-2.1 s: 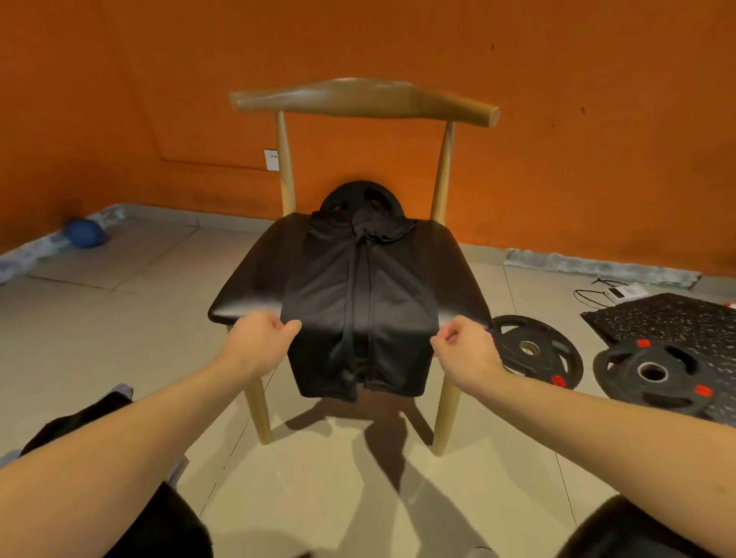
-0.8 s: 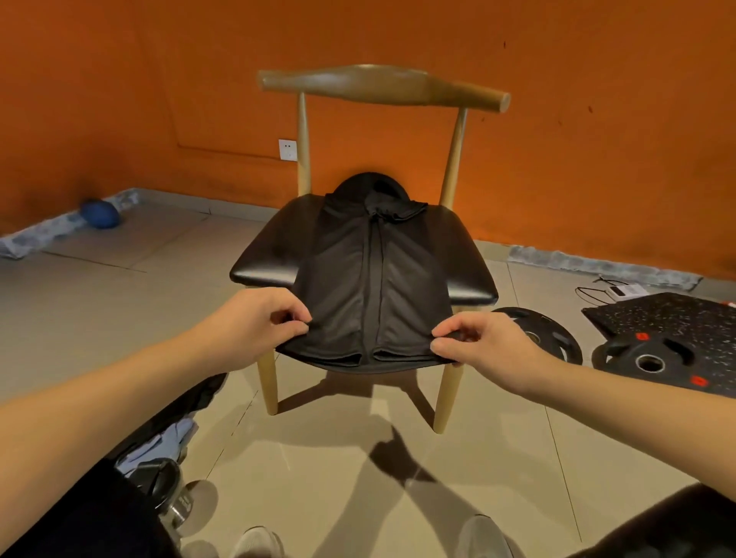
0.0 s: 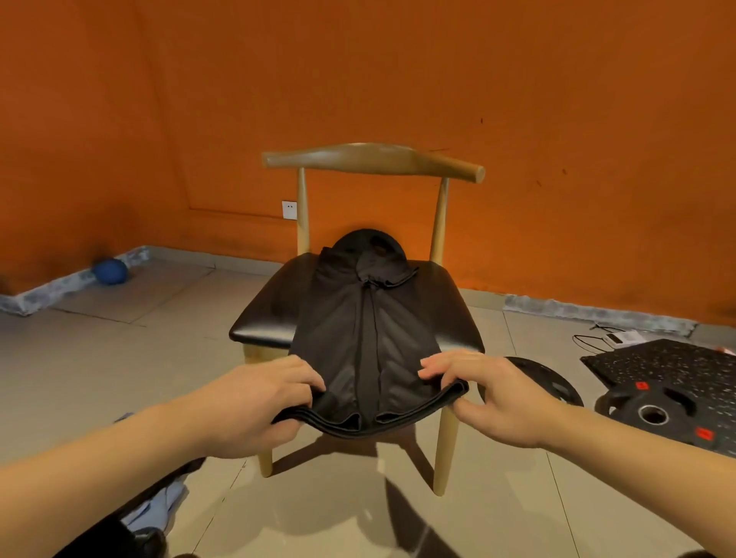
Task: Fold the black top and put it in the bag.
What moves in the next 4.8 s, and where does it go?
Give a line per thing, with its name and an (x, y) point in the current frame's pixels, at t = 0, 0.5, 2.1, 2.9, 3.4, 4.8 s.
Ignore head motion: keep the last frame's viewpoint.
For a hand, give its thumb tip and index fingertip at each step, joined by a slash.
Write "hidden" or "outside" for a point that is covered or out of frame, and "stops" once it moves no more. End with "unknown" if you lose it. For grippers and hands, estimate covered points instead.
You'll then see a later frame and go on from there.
plain black top: (368, 343) (368, 301) (369, 327) (367, 290) (369, 310) (366, 319)
left hand: (308, 417)/(316, 418) (316, 305)/(335, 313) (329, 259)/(318, 256) (328, 243)/(319, 240) (331, 329)/(333, 320) (323, 294)/(291, 292)
right hand: (445, 398)/(434, 398) (440, 298)/(444, 303) (387, 269)/(396, 263) (406, 247)/(415, 238) (413, 323)/(412, 312) (409, 298)/(419, 302)

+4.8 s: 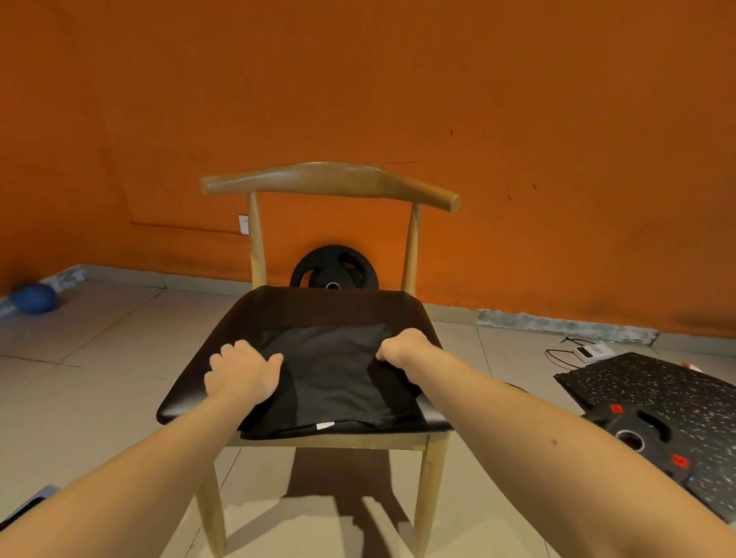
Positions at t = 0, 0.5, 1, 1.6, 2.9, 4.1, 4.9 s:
plain black top: (331, 380) (330, 379) (213, 466) outside hidden hidden hidden
left hand: (278, 353)/(240, 350) (282, 363)/(263, 365) (169, 431)/(149, 442) outside unknown
right hand: (381, 354)/(392, 354) (371, 348)/(380, 343) (251, 404)/(246, 373) outside unknown

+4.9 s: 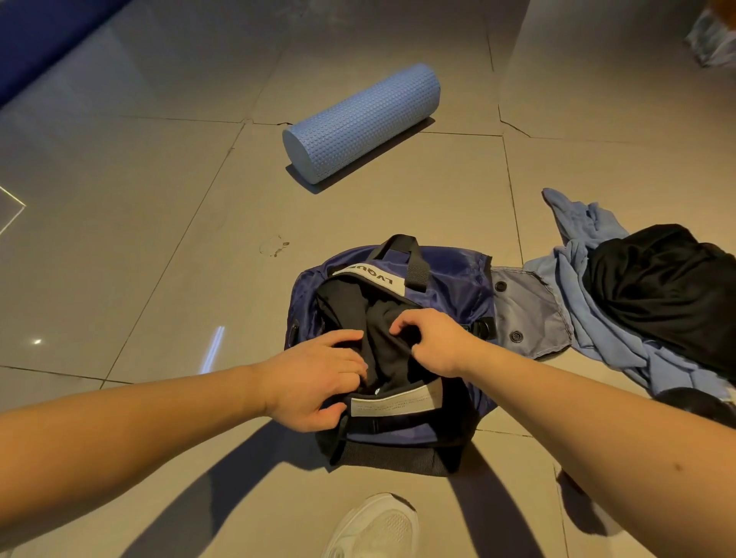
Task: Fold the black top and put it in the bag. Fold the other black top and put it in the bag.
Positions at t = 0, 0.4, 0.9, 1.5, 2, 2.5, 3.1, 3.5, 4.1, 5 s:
plain black top: (370, 334) (365, 338) (337, 343) (383, 329) (377, 345) (398, 346) hidden hidden hidden hidden
black T-shirt with grey shoulder stripes: (665, 290) (665, 290) (665, 290) (665, 290) (665, 290) (665, 290) (682, 291) (722, 302) outside hidden
navy blue duffel bag: (391, 351) (391, 355) (385, 348) (384, 345) (390, 346) (397, 351) (559, 348) (559, 348) (559, 348) hidden
left hand: (342, 403)/(337, 393) (333, 411)/(316, 395) (318, 297)/(309, 291) (337, 272)/(326, 269) (406, 236)/(397, 233) (435, 278)/(424, 272) (648, 321)/(656, 298) outside/(722, 264) unknown
right hand: (423, 349)/(393, 334) (437, 357)/(434, 349) (357, 341)/(337, 311) (337, 351)/(318, 323) (377, 343)/(386, 306) (468, 331)/(460, 324) (684, 338)/(725, 315) outside unknown

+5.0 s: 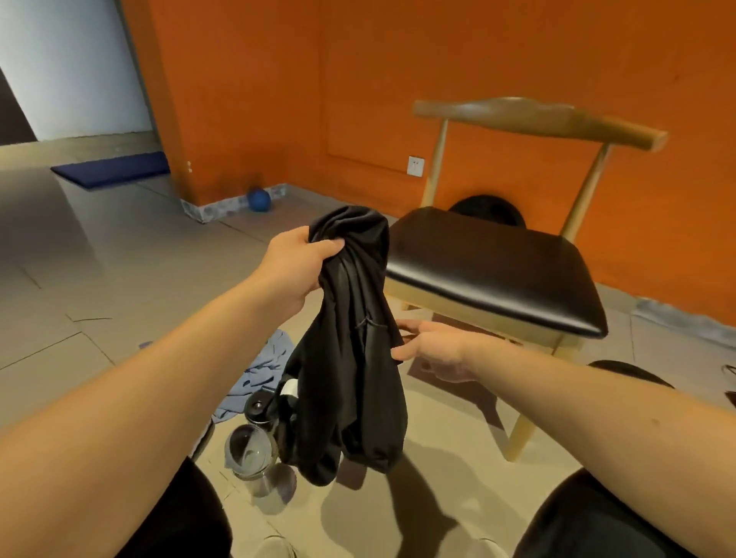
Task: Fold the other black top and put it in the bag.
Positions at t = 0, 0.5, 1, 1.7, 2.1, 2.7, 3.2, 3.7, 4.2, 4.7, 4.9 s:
black T-shirt with grey shoulder stripes: (347, 351) (380, 357) (417, 382) (394, 376) (396, 376) (389, 388) (406, 377) (408, 373) (392, 376) (387, 362) (389, 380)
left hand: (338, 245)/(340, 237) (376, 301)/(381, 296) (422, 341)/(426, 325) (385, 299)/(398, 304) (378, 303)/(386, 311) (365, 302)/(355, 294) (389, 308)/(386, 300) (386, 305)/(388, 320) (375, 285)/(389, 288) (373, 287)/(373, 299) (371, 304)/(356, 313)
right hand: (394, 363)/(387, 330) (434, 285)/(421, 298) (433, 288)/(427, 290) (413, 346)/(404, 334) (419, 326)/(405, 318) (416, 328)/(401, 333) (438, 311)/(419, 314) (449, 317)/(436, 323) (452, 332)/(450, 323) (430, 322)/(421, 314) (441, 313)/(437, 308)

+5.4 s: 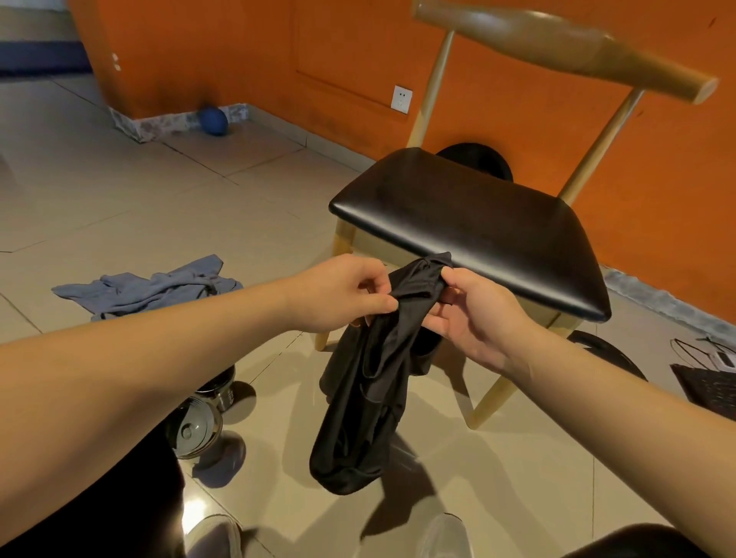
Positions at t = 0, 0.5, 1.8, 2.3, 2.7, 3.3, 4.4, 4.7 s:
black T-shirt with grey shoulder stripes: (374, 368) (382, 355) (384, 355) (379, 363) (340, 362) (358, 372) (379, 373) (387, 364)
left hand: (398, 298)/(383, 303) (360, 216)/(355, 237) (344, 273)/(344, 288) (365, 242)/(362, 253) (363, 250)/(349, 252) (391, 245)/(375, 243) (376, 311)/(377, 327) (377, 332)/(388, 306)
right hand: (439, 275)/(419, 278) (428, 261)/(408, 275) (449, 223)/(434, 238) (424, 265)/(411, 277) (379, 366)/(381, 384) (421, 306)/(411, 302) (453, 258)/(448, 255) (454, 248)/(457, 258)

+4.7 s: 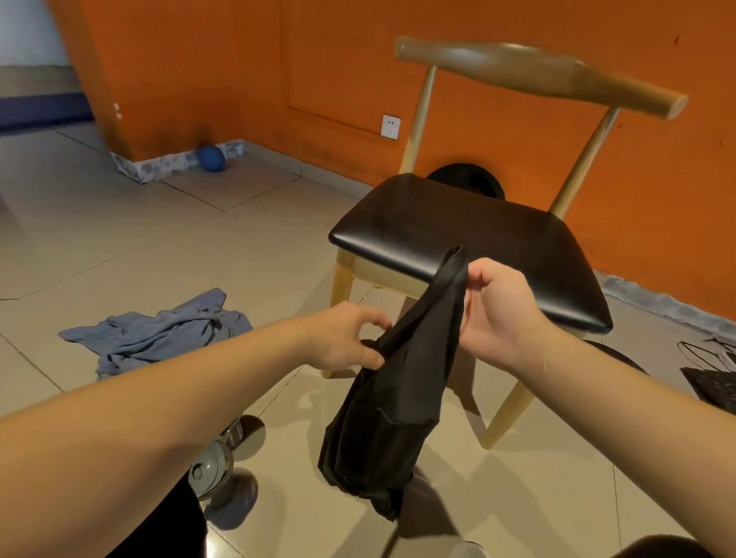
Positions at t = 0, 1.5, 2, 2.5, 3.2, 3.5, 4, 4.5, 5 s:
black T-shirt with grey shoulder stripes: (397, 391) (390, 386) (391, 383) (379, 394) (396, 404) (385, 404) (404, 364) (480, 331) (472, 304)
left hand: (385, 359)/(393, 332) (387, 310)/(392, 312) (357, 294)/(336, 288) (318, 353)/(322, 323) (341, 314)/(322, 298) (348, 318)/(323, 296) (351, 225)/(324, 205) (348, 136)/(330, 113) (419, 94)/(387, 114)
right hand: (453, 273)/(457, 283) (496, 322)/(485, 300) (487, 299)/(495, 313) (516, 293)/(503, 307) (460, 360)/(474, 355) (533, 334)/(521, 335) (637, 262)/(600, 251) outside/(714, 138) outside/(735, 155)

